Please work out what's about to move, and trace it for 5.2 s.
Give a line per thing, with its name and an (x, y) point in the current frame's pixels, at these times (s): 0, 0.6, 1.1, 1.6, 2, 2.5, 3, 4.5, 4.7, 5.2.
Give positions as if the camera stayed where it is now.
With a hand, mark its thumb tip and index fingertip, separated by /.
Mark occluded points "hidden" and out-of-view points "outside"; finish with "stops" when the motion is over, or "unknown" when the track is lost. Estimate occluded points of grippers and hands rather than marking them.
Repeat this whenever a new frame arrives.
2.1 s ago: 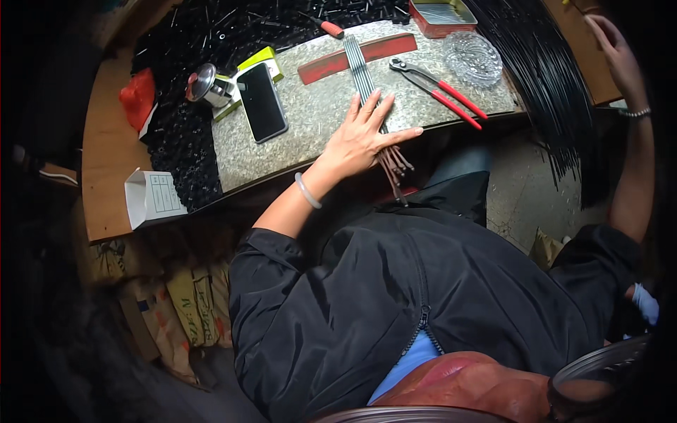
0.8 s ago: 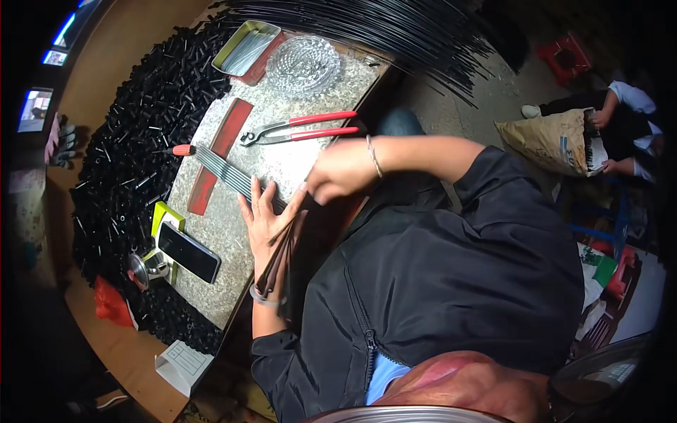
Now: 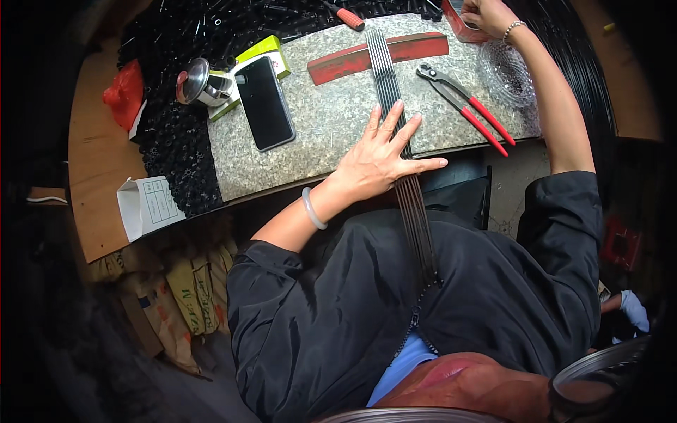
thin silver wire: hidden (391, 37) (382, 37) (377, 36) (365, 34) (382, 36) (378, 35) (372, 34) (371, 33) hidden
right hand: (468, 20)/(468, 16) (398, 31)/(403, 27) (390, 32)/(397, 29) (385, 33)/(391, 29) (381, 34)/(378, 24) (389, 27)/(396, 28) (385, 28)/(393, 28) (384, 31)/(384, 28) (383, 31)/(379, 28) (374, 12)/(372, 5)

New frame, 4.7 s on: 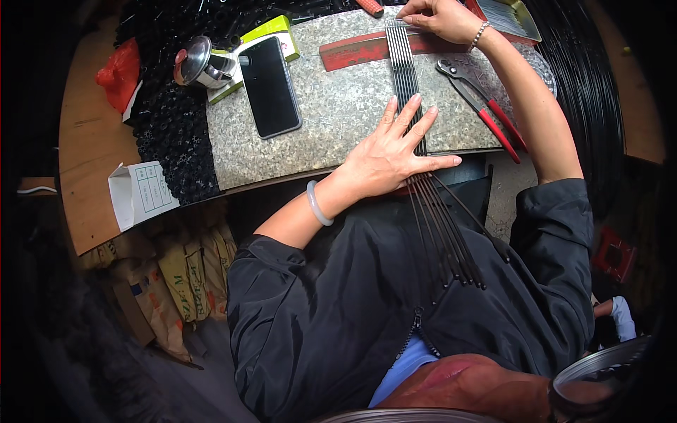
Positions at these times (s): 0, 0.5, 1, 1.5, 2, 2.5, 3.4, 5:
bundle of black umbrella ribs: (415, 146) (414, 145) (416, 124) (431, 148) (439, 157) (438, 162) (417, 117) (431, 182)
thin silver wire: hidden hidden hidden hidden (507, 222) (500, 229) (458, 186) hidden
left hand: (423, 162)/(462, 160) (421, 167)/(459, 160) (443, 203)/(480, 166) (471, 210)/(495, 190) (470, 215)/(480, 198) (468, 220)/(481, 203) (427, 210)/(467, 152) unknown
right hand: (407, 19)/(402, 16) outside (495, 12)/(495, 11) (541, 99)/(540, 90) (534, 222)/(542, 225) (525, 232)/(531, 231) (510, 267)/(548, 175) (403, 191)/(398, 192)

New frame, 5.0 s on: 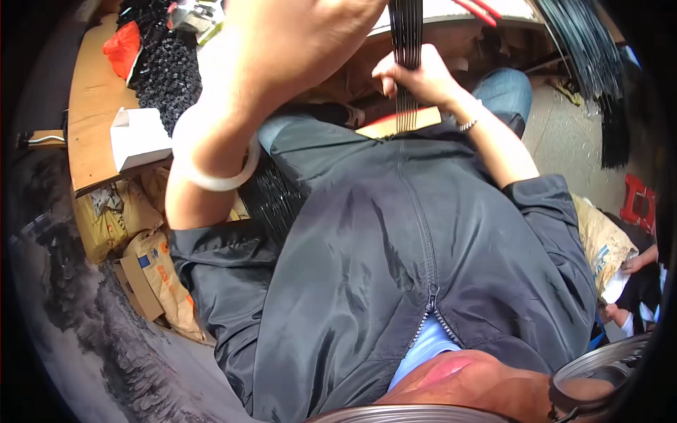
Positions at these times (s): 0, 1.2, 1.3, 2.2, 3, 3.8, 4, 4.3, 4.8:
bundle of black umbrella ribs: (406, 53) (423, 93) (424, 90) (424, 98) (420, 124) (420, 121) stops
thin silver wire: hidden hidden hidden (431, 17) (414, 29) stops
thin silver wire: hidden hidden hidden (435, 24) (416, 36) stops
slim black plastic umbrella top notch: hidden hidden hidden hidden (345, 19) (375, 22) stops
flared black plastic umbrella runner: hidden hidden hidden outside (324, 29) (334, 22) stops
right hand: (379, 66)/(377, 73) (419, 17)/(396, 38) (420, 16)/(397, 37) (424, 20)/(399, 40) (412, 53)/(406, 61) (412, 56)/(400, 64) stops

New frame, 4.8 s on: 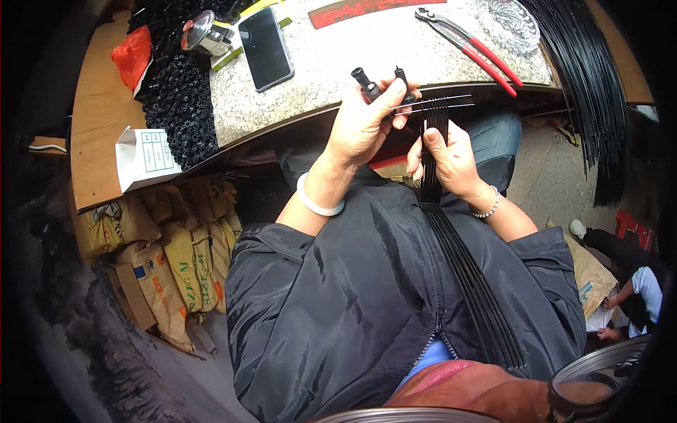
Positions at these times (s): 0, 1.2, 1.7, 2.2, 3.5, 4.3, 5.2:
slim black plastic umbrella top notch: (403, 85) (416, 95) (420, 95) (421, 91) (426, 92) hidden hidden
flared black plastic umbrella runner: (366, 85) (366, 116) (372, 107) (374, 103) (379, 138) (420, 54) (417, 57)
left hand: (401, 86)/(414, 87) (420, 121)/(419, 94) (421, 111)/(426, 96) (419, 113)/(419, 106) (413, 111)/(403, 106) (420, 52)/(436, 55) (413, 53)/(427, 47)
right hand: (430, 130)/(414, 130) (430, 129)/(412, 124) (439, 125)/(411, 132) (444, 119)/(408, 141) (444, 112)/(421, 153) (441, 110)/(419, 153) unknown

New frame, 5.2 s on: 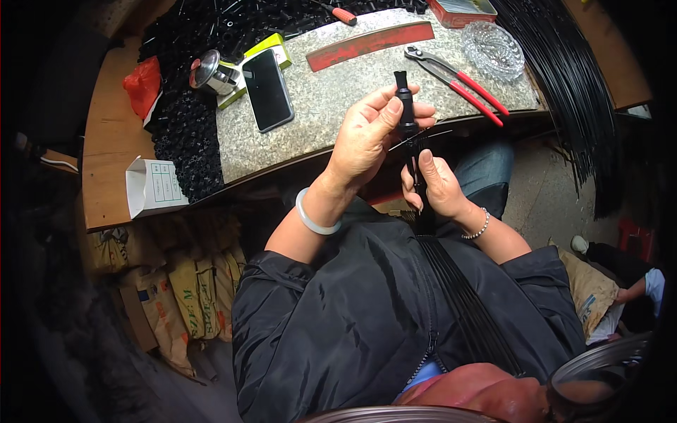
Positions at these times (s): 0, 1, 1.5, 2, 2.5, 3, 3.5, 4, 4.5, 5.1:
bundle of black umbrella ribs: hidden (424, 226) (425, 227) (422, 229) (435, 255) (408, 154) (397, 161) stops
thin silver wire: hidden (425, 140) (426, 142) (427, 150) (440, 225) (397, 97) (404, 108) (389, 109) stops
flared black plastic umbrella runner: (404, 100) (401, 104) (407, 110) (420, 119) (460, 214) (394, 73) (403, 86) (386, 87) stops
left hand: (398, 98)/(413, 89) (407, 123)/(418, 118) (418, 138)/(422, 125) (421, 169)/(429, 135) (435, 233)/(441, 208) (359, 100)/(410, 100) (414, 120)/(407, 103) (395, 120)/(384, 96) (383, 114)/(384, 107) (391, 117)/(386, 106)

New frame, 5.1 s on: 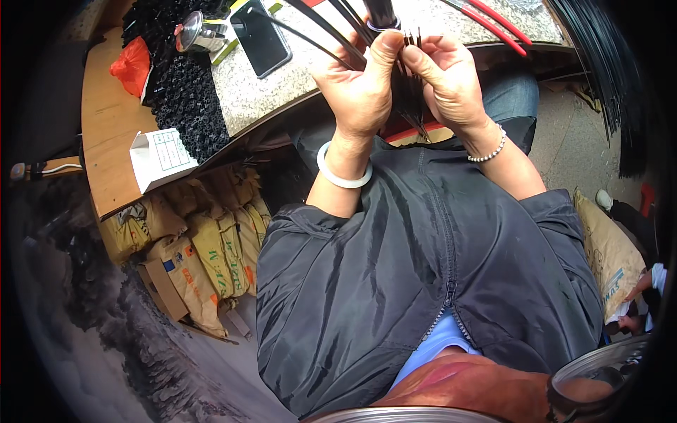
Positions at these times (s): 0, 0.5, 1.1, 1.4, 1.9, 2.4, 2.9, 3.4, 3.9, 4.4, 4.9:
bundle of black umbrella ribs: (405, 87) (407, 84) (408, 82) (404, 86) (405, 78) (380, 64) (361, 64) (373, 71) (367, 73) (338, 67) (340, 61)
thin silver wire: (387, 29) (389, 29) (389, 34) (385, 37) (390, 39) (365, 28) (351, 43) (375, 47) (366, 50) (331, 46) (330, 37)
flared black plastic umbrella runner: (380, 11) (381, 10) (376, 14) (373, 16) (378, 16) (349, 9) (326, 23) (353, 21) (346, 24) (306, 25) (312, 18)
red-handled pincers: (472, 10) (472, 10) (472, 10) (472, 10) (472, 10) (472, 10) (472, 10) (472, 10) (472, 10) (468, 5) (480, 45)
left hand: (394, 38)/(386, 27) (389, 38)/(380, 23) (384, 31)/(371, 19) (380, 60)/(381, 33) (378, 52)/(372, 15) (329, 29)/(355, 5) (397, 27)/(405, 16) (404, 41)/(406, 19) (392, 37)/(400, 17) (360, 33)/(370, 19) (360, 26)/(358, 9)
right hand: (406, 55)/(400, 41) (408, 50)/(395, 43) (411, 58)/(402, 49) (408, 50)/(399, 42) (416, 49)/(403, 49) (384, 75)/(383, 51) (389, 103)/(400, 32) (392, 56)/(392, 41) (407, 53)/(413, 53) (479, 24)/(487, 12) (498, 78)/(491, 49)

